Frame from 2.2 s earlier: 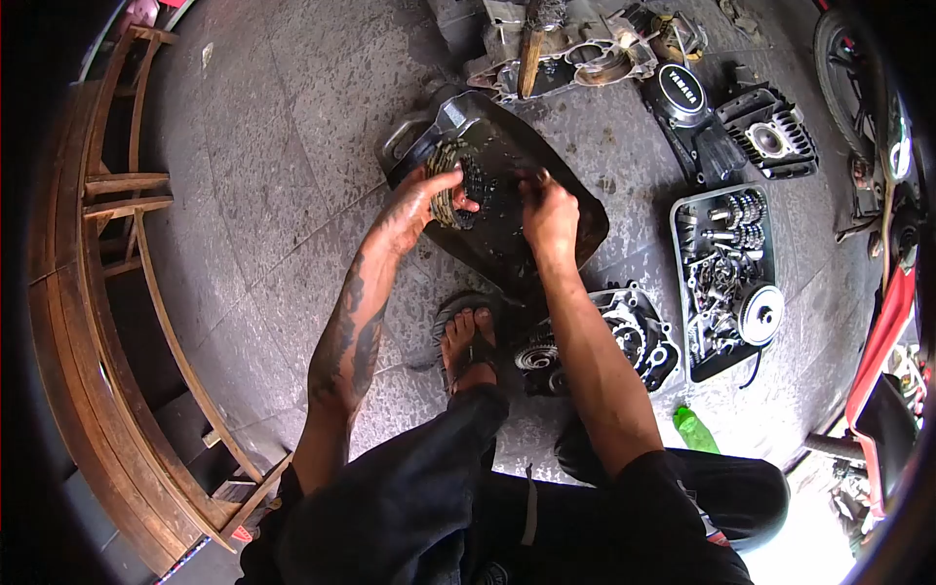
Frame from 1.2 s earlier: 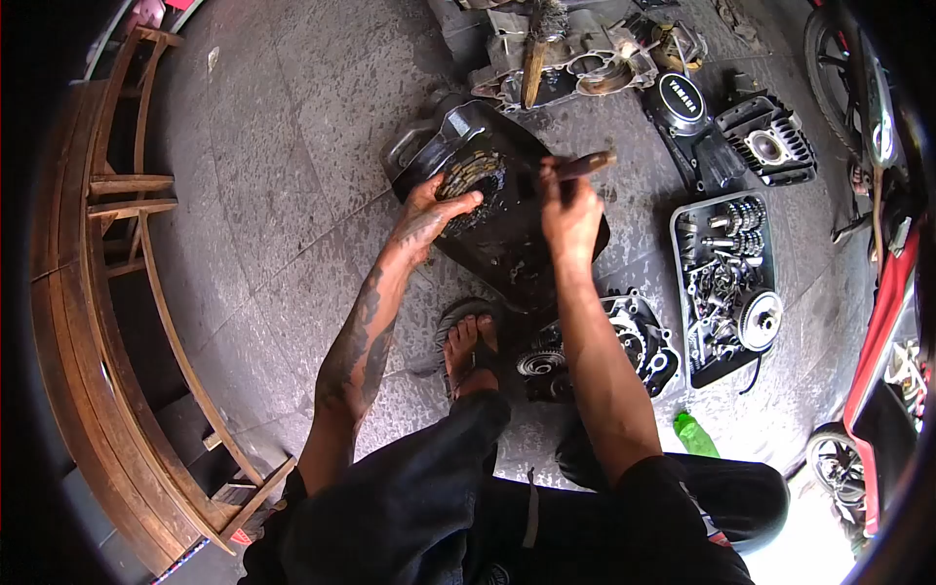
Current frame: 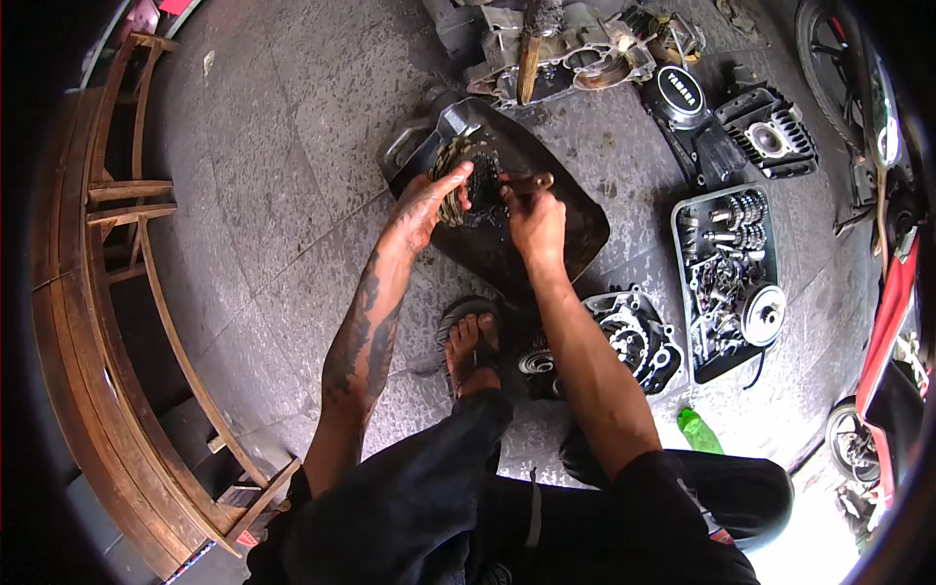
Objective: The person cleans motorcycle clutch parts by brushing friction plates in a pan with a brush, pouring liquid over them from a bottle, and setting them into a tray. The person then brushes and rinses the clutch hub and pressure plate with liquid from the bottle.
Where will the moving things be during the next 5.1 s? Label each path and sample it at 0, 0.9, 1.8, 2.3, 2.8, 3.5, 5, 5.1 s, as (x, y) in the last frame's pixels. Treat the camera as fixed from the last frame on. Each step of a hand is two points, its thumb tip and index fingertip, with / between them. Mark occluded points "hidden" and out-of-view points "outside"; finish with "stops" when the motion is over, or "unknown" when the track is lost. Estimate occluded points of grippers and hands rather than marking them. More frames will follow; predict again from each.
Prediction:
stack of clutch friction plates: (464, 183) (462, 174) (471, 176) (482, 204) (469, 198) (479, 208) stops
wooden-handled brush: (521, 184) (529, 186) (540, 199) (568, 178) (510, 165) (517, 168) (552, 181) (551, 181)
left hand: (467, 167)/(472, 173) (464, 166)/(470, 174) (456, 143)/(476, 140) (500, 244)/(503, 219) (482, 246)/(492, 231) (505, 249)/(500, 241) (505, 235)/(488, 227) (505, 231)/(487, 224)
right hand: (510, 191)/(509, 177) (506, 196)/(507, 182) (526, 205)/(534, 197) (547, 184)/(547, 174) (501, 168)/(498, 159) (506, 168)/(502, 156) (539, 183)/(536, 172) (539, 184)/(537, 171)

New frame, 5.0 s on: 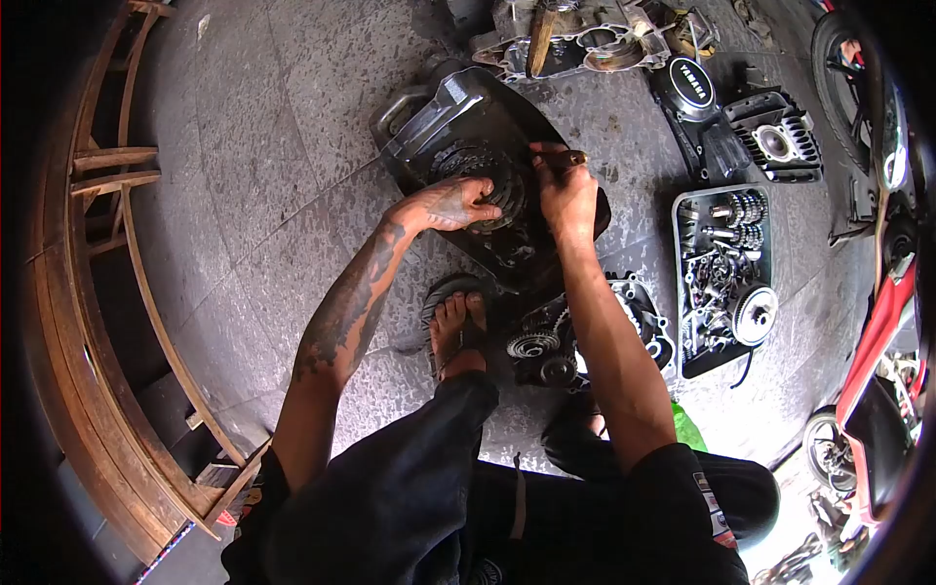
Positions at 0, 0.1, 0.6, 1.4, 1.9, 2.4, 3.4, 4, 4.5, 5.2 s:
stack of clutch friction plates: (481, 184) (480, 183) (478, 186) (490, 156) (464, 171) (499, 158) (472, 162) stops
wooden-handled brush: (556, 159) (555, 159) (556, 159) (554, 169) (548, 146) (554, 152) (545, 155) (580, 168) (541, 167) (513, 160)
left hand: (501, 212)/(483, 203) (501, 207)/(482, 199) (501, 202)/(484, 195) (490, 173)/(484, 165) (456, 111)/(460, 146) (503, 186)/(494, 163) (475, 154)/(474, 159) (464, 119)/(495, 135) (482, 146)/(492, 155) (466, 145)/(481, 153)
right hand: (542, 161)/(540, 149) (542, 161)/(540, 148) (536, 165)/(542, 162) (540, 181)/(543, 170) (533, 138)/(529, 127) (536, 166)/(547, 163) (520, 162)/(518, 151) (550, 157)/(553, 145) (525, 177)/(526, 167) (505, 163)/(500, 151)

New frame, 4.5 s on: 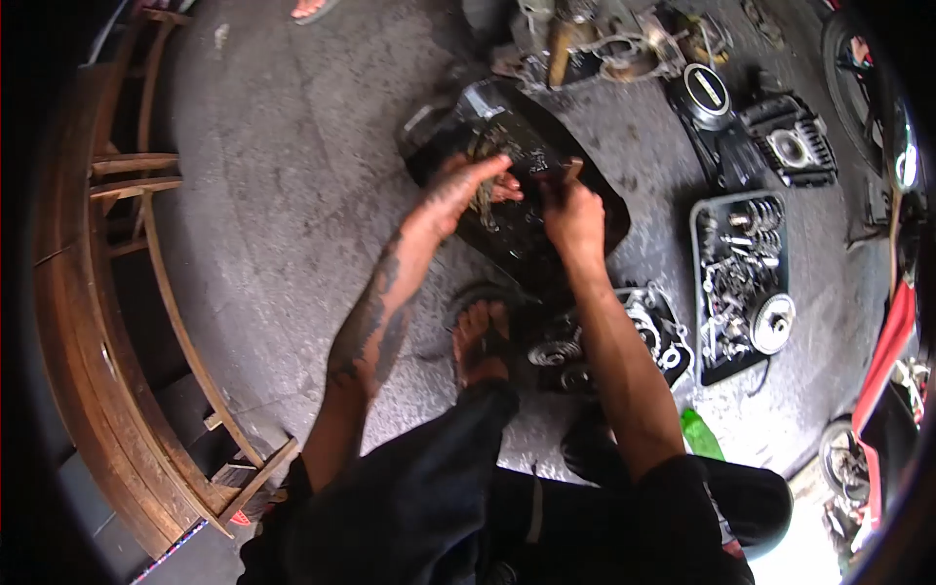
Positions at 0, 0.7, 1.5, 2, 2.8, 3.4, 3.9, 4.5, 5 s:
stack of clutch friction plates: (487, 173) (492, 174) (476, 190) (486, 184) (481, 173) (490, 167) (506, 160) (530, 178) (539, 173)
wooden-handled brush: (562, 177) (534, 171) (550, 171) (561, 183) (564, 211) (562, 259) stops
green plastic bottle: (699, 436) (699, 436) (699, 436) (699, 436) (699, 436) (699, 436) (699, 436) (699, 436) (765, 352)
left hand: (504, 157)/(514, 165) (489, 156)/(503, 164) (482, 152)/(501, 163) (487, 145)/(505, 150) (476, 139)/(508, 154) (500, 166)/(495, 167) (512, 174)/(501, 169) (536, 157)/(541, 175) (542, 154)/(557, 162)
right hand: (546, 187)/(547, 177) (527, 174)/(522, 162) (531, 179)/(534, 169) (558, 196)/(556, 182) (564, 213)/(553, 193) (851, 404)/(854, 371) (717, 531)/(733, 524) (665, 434)/(687, 438) (776, 423)/(813, 365)

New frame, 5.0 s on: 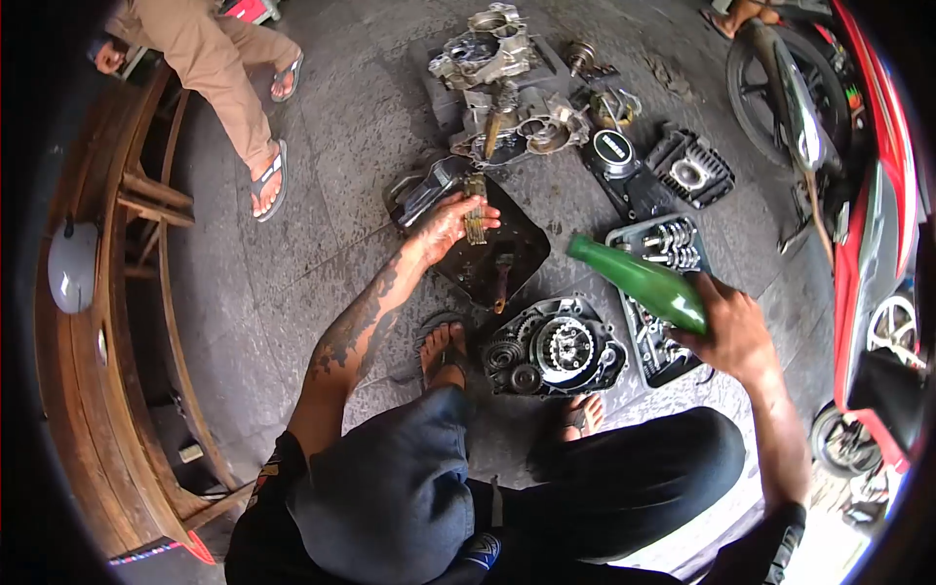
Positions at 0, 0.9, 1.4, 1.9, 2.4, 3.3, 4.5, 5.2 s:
stack of clutch friction plates: (475, 208) (461, 213) (454, 229) (451, 222) stops
green plastic bottle: (651, 287) (536, 218) (545, 213) (559, 209) (555, 226) (531, 241) (519, 211) (540, 207)
left hand: (476, 194)/(487, 201) (443, 193)/(471, 201) (451, 197)/(446, 220) (451, 212)/(444, 222) (432, 196)/(430, 213) (444, 196)/(440, 212) (432, 190)/(433, 214) (432, 186)/(472, 212)
right hand: (683, 335)/(694, 278) (577, 235)/(581, 196) (586, 227)/(590, 199) (603, 226)/(603, 191) (594, 240)/(598, 208) (569, 257)/(574, 229) (558, 229)/(557, 192) (582, 222)/(588, 188)

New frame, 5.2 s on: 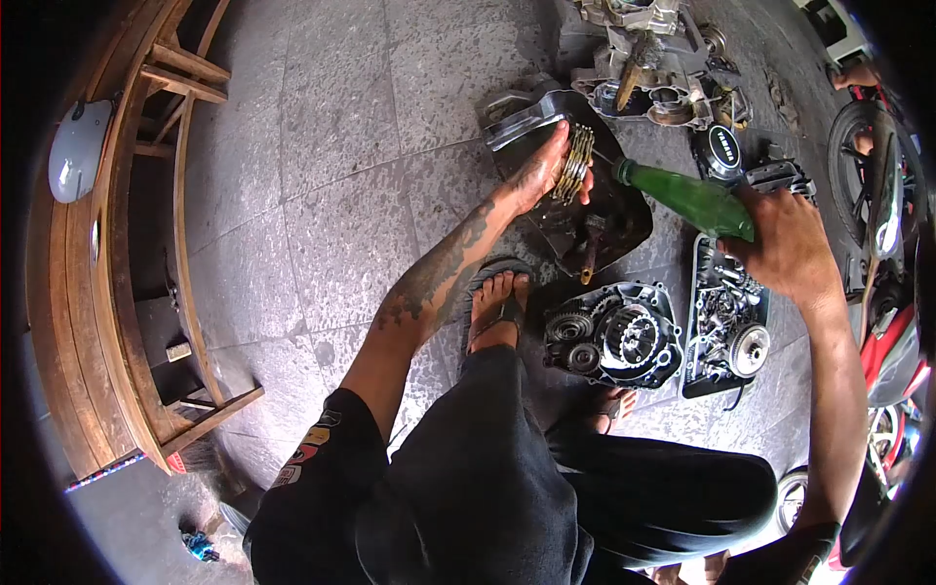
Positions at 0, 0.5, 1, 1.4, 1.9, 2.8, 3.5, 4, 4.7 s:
green plastic bottle: (693, 200) (694, 204) (688, 203) (686, 207) (691, 216) (682, 224) (680, 249) stops
left hand: (561, 120)/(593, 165) (560, 115)/(601, 140) (558, 118)/(598, 136) (557, 118)/(598, 135) (556, 118)/(592, 133) (576, 136)/(585, 131) (554, 122)/(569, 124) (547, 120)/(563, 122) (545, 121)/(560, 122)
right hand: (735, 240)/(751, 207) (737, 243)/(751, 215) (731, 251)/(741, 212) (729, 247)/(743, 219) (731, 255)/(745, 221) (721, 265)/(733, 234) (716, 283)/(725, 248) (715, 286)/(724, 256) (710, 293)/(719, 257)

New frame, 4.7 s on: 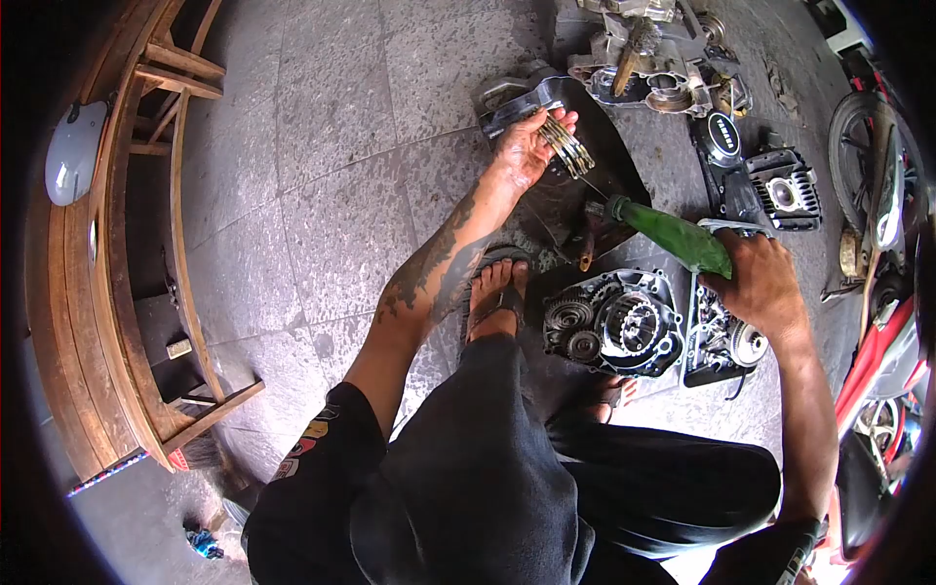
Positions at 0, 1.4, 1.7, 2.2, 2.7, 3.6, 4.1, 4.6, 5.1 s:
stack of clutch friction plates: (565, 145) (580, 175) (586, 164) (583, 172) (588, 172) (574, 168) (567, 156) (571, 161) (580, 170)
green plastic bottle: (679, 237) (693, 208) (692, 208) (691, 211) (704, 208) (709, 217) (693, 210) (703, 204) (693, 192)
left hand: (542, 107)/(556, 108) (579, 156)/(594, 170) (586, 169)/(591, 175) (589, 176)/(591, 181) (582, 176)/(584, 185) (556, 156)/(568, 167) (579, 138)/(595, 143) (604, 183)/(599, 171) (611, 205)/(610, 177)
right hand: (711, 279)/(720, 243) (735, 246)/(741, 211) (735, 249)/(742, 212) (733, 248)/(743, 215) (744, 246)/(753, 210) (746, 259)/(754, 225) (736, 253)/(743, 217) (744, 247)/(755, 213) (737, 235)/(748, 197)

